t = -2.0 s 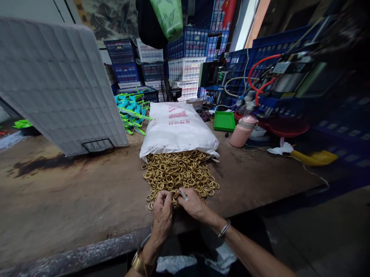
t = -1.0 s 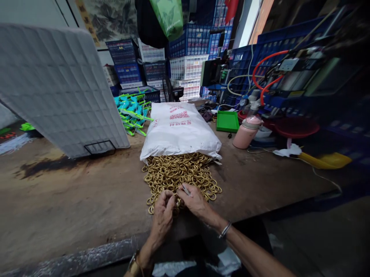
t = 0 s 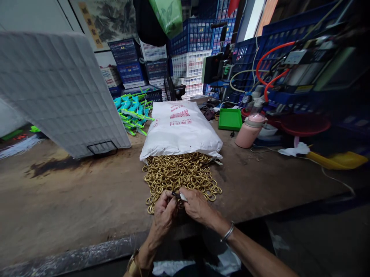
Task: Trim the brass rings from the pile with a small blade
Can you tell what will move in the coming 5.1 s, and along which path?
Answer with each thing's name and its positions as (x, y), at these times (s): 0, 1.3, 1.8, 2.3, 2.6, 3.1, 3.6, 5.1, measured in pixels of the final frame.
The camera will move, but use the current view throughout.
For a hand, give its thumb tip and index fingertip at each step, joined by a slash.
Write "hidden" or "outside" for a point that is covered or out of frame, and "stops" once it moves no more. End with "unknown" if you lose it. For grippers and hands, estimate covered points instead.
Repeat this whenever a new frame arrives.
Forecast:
small blade with white-wrapped handle: (181, 196) (180, 195) (179, 198) (180, 199) (178, 209) (175, 209) (184, 193) outside
brass ring: hidden (169, 200) (168, 204) (171, 209) (169, 212) (166, 215) (166, 220) hidden
left hand: (177, 197)/(175, 201) (168, 198)/(168, 203) (170, 200)/(170, 202) (174, 209)/(171, 210) (172, 208)/(170, 211) (170, 208)/(168, 212) (169, 217)/(169, 219) unknown
right hand: (187, 201)/(181, 201) (172, 194)/(173, 199) (170, 196)/(171, 203) (173, 197)/(176, 208) (184, 212)/(179, 213) (182, 208)/(178, 208) (193, 196)/(187, 196) outside

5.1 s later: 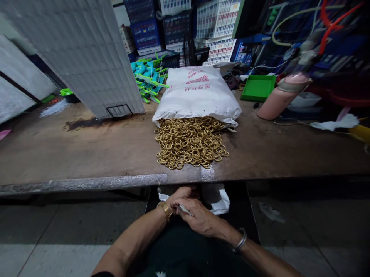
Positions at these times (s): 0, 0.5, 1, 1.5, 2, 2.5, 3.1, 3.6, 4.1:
small blade with white-wrapped handle: (184, 209) (184, 212) (186, 165) (182, 161) (186, 165) (194, 165) (191, 171) (190, 166) (180, 164)
brass ring: hidden hidden hidden hidden (180, 166) (186, 167) (182, 167) (180, 175) hidden
right hand: (179, 211)/(169, 211) (181, 220)/(171, 218) (186, 167)/(182, 166) (182, 163)/(183, 161) (185, 166)/(184, 165) (187, 162)/(188, 169) (188, 170)/(185, 174) (195, 172)/(191, 169) (184, 169)/(181, 159)

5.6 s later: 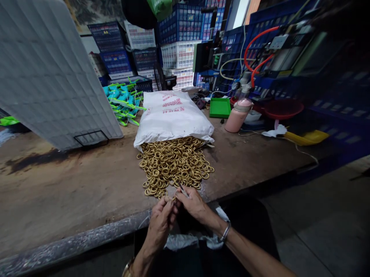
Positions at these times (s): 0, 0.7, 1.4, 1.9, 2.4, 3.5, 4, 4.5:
small blade with white-wrapped handle: (184, 192) (178, 200) (170, 188) (183, 181) (186, 182) (190, 193) (186, 198) (185, 200)
brass ring: (175, 199) (172, 201) (162, 208) hidden hidden hidden hidden hidden
brass ring: hidden hidden hidden (173, 187) (178, 197) (182, 199) stops
left hand: (173, 199)/(175, 205) (170, 200)/(169, 206) (162, 203)/(165, 199) (168, 192)/(166, 189) (178, 205)/(182, 201) (182, 198)/(185, 208) (182, 197)/(183, 206) (182, 198)/(182, 206)
right hand: (177, 194)/(177, 200) (182, 206)/(175, 205) (177, 188)/(172, 186) (175, 181)/(178, 187) (178, 193)/(183, 193) (183, 193)/(185, 202) (190, 204)/(185, 204) (192, 206)/(183, 205)

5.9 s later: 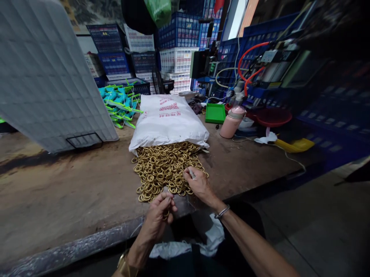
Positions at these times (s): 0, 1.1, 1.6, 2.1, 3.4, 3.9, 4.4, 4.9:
small blade with white-wrapped handle: (191, 174) (180, 189) (181, 193) (175, 200) (178, 181) (179, 187) (179, 190) (174, 199)
brass ring: hidden hidden hidden hidden hidden (170, 193) (169, 197) (167, 200)
left hand: (172, 196)/(172, 197) (170, 194)/(171, 200) (170, 196)/(170, 203) (169, 199)/(169, 207) (167, 194)/(167, 196) (169, 194)/(170, 201) (166, 197)/(168, 204) (167, 197)/(166, 204)
right hand: (185, 173)/(185, 178) (171, 190)/(174, 198) (176, 193)/(176, 199) (181, 207)/(174, 201) (182, 184)/(180, 185) (171, 186)/(174, 196) (173, 188)/(175, 197) (181, 206)/(172, 202)

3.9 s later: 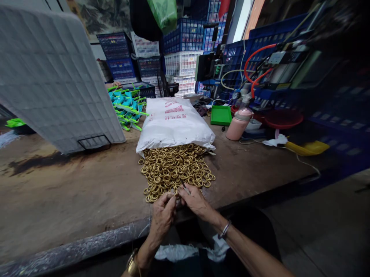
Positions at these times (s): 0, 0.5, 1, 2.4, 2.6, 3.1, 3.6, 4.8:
small blade with white-wrapped handle: (186, 189) (186, 191) (181, 201) (175, 192) (188, 186) (187, 194) (184, 199) (181, 188)
brass ring: (177, 195) (176, 199) (174, 202) hidden hidden hidden hidden hidden
brass ring: hidden hidden hidden hidden hidden (175, 202) (174, 203) (174, 211)
left hand: (177, 195)/(177, 202) (174, 198)/(175, 205) (174, 198)/(174, 206) (190, 228)/(192, 238) (182, 219)/(183, 222) (173, 201)/(175, 205) (175, 204)/(176, 208) (173, 210)/(175, 214)
right hand: (178, 188)/(181, 198) (179, 190)/(182, 198) (188, 208)/(179, 204) (178, 195)/(174, 194) (178, 189)/(180, 194) (177, 200)/(179, 204) (177, 197)/(181, 205) (187, 193)/(183, 190)

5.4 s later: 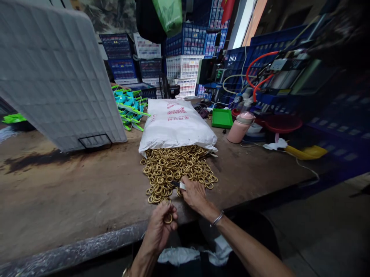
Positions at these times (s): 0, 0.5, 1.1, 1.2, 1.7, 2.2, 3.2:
small blade with white-wrapped handle: (180, 185) (186, 196) (188, 194) (187, 197) (180, 203) (185, 197) (190, 179)
brass ring: hidden (176, 201) (177, 201) (177, 201) (174, 204) (176, 207) (168, 216)
left hand: (171, 202)/(171, 205) (176, 200)/(177, 206) (175, 199)/(176, 208) (174, 199)/(175, 208) (174, 199)/(173, 206) (173, 206)/(176, 217) (172, 199)/(173, 203)
right hand: (184, 188)/(182, 185) (177, 195)/(179, 202) (180, 193)/(182, 202) (181, 197)/(181, 204) (187, 211)/(179, 205) (192, 202)/(186, 197) (191, 181)/(190, 182)

